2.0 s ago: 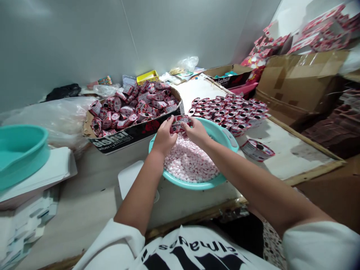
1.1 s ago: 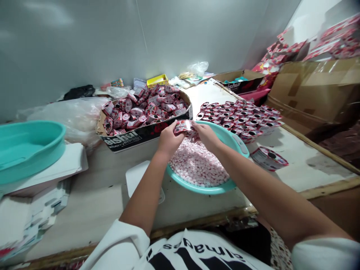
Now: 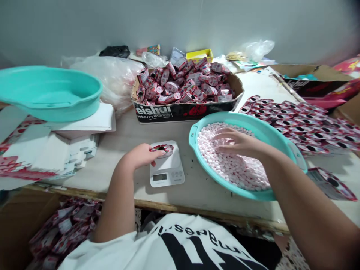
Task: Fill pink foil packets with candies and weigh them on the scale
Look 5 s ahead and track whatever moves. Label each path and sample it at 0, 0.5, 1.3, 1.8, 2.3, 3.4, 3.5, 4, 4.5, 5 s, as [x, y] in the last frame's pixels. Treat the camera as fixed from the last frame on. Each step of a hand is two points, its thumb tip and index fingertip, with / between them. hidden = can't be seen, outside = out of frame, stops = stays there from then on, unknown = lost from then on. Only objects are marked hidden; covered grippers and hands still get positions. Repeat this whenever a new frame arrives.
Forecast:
left hand: [168, 154]/[157, 163] [116, 125]/[118, 127] [119, 127]/[125, 132] [124, 127]/[128, 134] [125, 127]/[129, 134] [123, 126]/[127, 133] [123, 126]/[127, 134] [133, 131]/[132, 132] [130, 128]/[129, 133] [128, 130]/[127, 129]
right hand: [217, 148]/[213, 142] [219, 144]/[220, 141] [190, 134]/[193, 132] [162, 147]/[162, 147] [159, 150]/[155, 144] [181, 166]/[169, 170] [193, 193]/[181, 199] [210, 205]/[203, 203] [175, 172]/[168, 168] [203, 143]/[200, 133]

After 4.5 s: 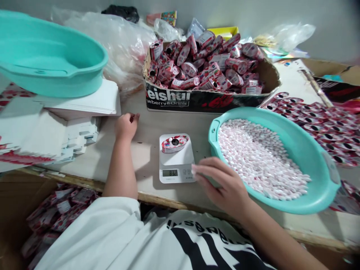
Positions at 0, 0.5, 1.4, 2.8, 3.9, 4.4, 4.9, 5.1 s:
left hand: [138, 113]/[136, 119] [135, 115]/[133, 114] [138, 116]/[138, 116] [138, 117]/[139, 117] [136, 116]/[131, 108] [137, 117]/[134, 110] [137, 117]/[136, 112] [138, 117]/[136, 112]
right hand: [199, 173]/[191, 168] [230, 141]/[227, 129] [221, 135]/[221, 137] [180, 136]/[177, 136] [175, 138]/[174, 135] [177, 134]/[178, 130] [177, 134]/[176, 132] [175, 133]/[175, 134]

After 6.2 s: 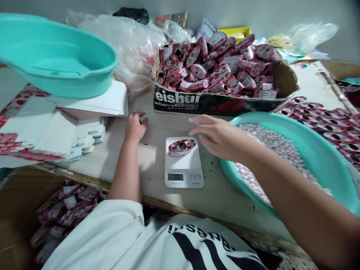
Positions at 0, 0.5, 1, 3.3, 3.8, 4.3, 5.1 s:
pink foil packet: [182, 147] [182, 147] [182, 147] outside outside outside outside
right hand: [202, 136]/[192, 138] [246, 143]/[239, 133] unknown

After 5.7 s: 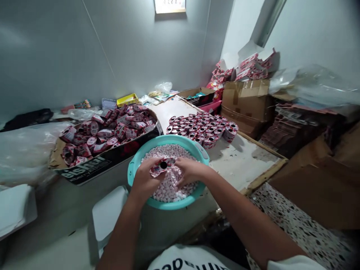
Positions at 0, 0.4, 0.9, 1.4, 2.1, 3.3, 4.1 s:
pink foil packet: [160, 167] [157, 164] [158, 167] [156, 166] [153, 167] [157, 166] [158, 165]
handful of pink and white candies: hidden hidden [170, 156] [162, 154] [156, 155] [178, 161] hidden
left hand: [163, 170]/[164, 159] [158, 168]/[160, 156] [158, 170]/[161, 160] [157, 170]/[160, 158] [157, 169]/[157, 162] [158, 171]/[160, 158] [156, 171]/[159, 159]
right hand: [177, 192]/[169, 165] [176, 186]/[172, 168] [170, 166]/[166, 160] [159, 168]/[163, 159] [146, 160]/[157, 158] [177, 168]/[174, 165] [179, 173]/[174, 159]

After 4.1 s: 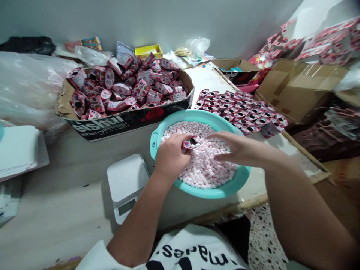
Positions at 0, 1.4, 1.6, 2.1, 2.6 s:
right hand: [212, 159]/[205, 140] [211, 140]/[203, 137] [204, 143]/[199, 144] [196, 142]/[191, 142] [195, 147]/[188, 140]

